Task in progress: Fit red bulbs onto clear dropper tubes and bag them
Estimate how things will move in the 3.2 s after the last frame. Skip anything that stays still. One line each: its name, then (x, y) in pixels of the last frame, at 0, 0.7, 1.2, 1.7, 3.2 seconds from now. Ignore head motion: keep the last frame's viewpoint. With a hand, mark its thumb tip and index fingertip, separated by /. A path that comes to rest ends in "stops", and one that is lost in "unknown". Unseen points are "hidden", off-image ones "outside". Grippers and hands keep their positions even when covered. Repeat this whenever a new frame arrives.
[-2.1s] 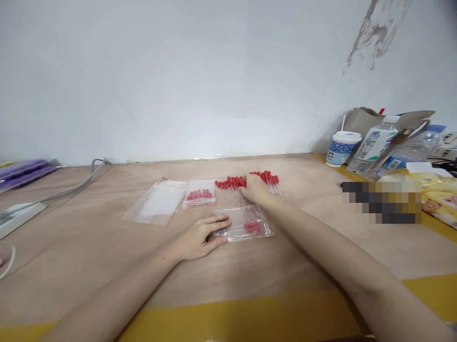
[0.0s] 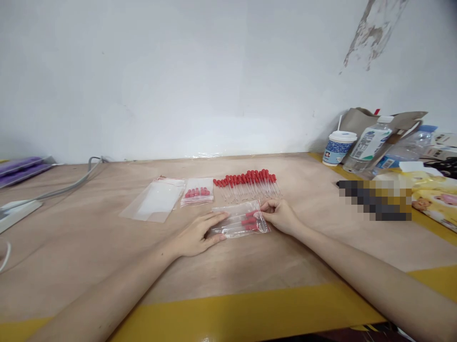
clear dropper with red bulb: hidden (272, 183) (269, 179) (274, 197) (238, 216)
left hand: (225, 236)/(232, 214) (224, 237)/(229, 222) (224, 237)/(231, 217) (224, 237)/(231, 218) (224, 236)/(226, 221)
right hand: (256, 213)/(261, 215) (265, 176)/(269, 175) (262, 167)/(262, 167) (283, 184)/(284, 187) (268, 186)/(268, 185)

